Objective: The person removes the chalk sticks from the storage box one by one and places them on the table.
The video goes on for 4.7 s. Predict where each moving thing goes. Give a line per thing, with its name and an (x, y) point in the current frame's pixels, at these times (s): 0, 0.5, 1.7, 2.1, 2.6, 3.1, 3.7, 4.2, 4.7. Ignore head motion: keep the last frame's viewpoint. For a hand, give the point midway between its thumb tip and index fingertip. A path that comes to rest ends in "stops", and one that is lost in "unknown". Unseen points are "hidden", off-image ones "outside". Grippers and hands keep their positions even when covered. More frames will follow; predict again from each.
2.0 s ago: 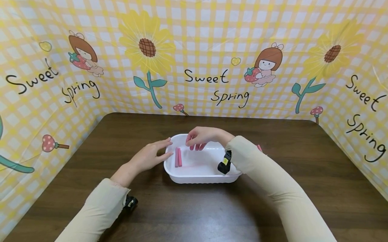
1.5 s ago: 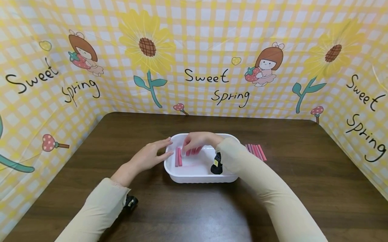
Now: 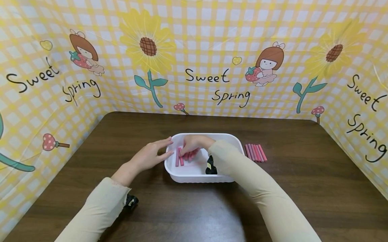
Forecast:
bright pink chalk stick: (181, 157) (182, 156) (195, 142) (201, 139) (212, 138) (224, 137) (239, 137) (252, 138) (261, 141)
right hand: (175, 156) (176, 157) (188, 143) (195, 140) (205, 138) (217, 138) (232, 138) (245, 139) (254, 142)

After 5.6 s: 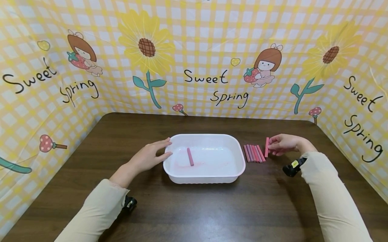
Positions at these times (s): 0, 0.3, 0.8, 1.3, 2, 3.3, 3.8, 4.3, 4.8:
right hand: (260, 147) (260, 149) (258, 151) (248, 141) (218, 138) (188, 149) (186, 154) (184, 157) (184, 158)

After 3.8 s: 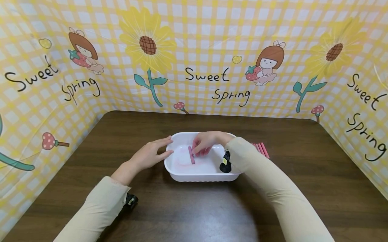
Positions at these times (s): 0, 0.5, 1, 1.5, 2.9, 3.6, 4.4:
mauve pink chalk stick: (192, 155) (191, 155) (192, 155) (191, 151) (214, 136) (232, 135) (252, 137)
right hand: (187, 153) (185, 155) (185, 156) (186, 152) (207, 136) (224, 135) (245, 137)

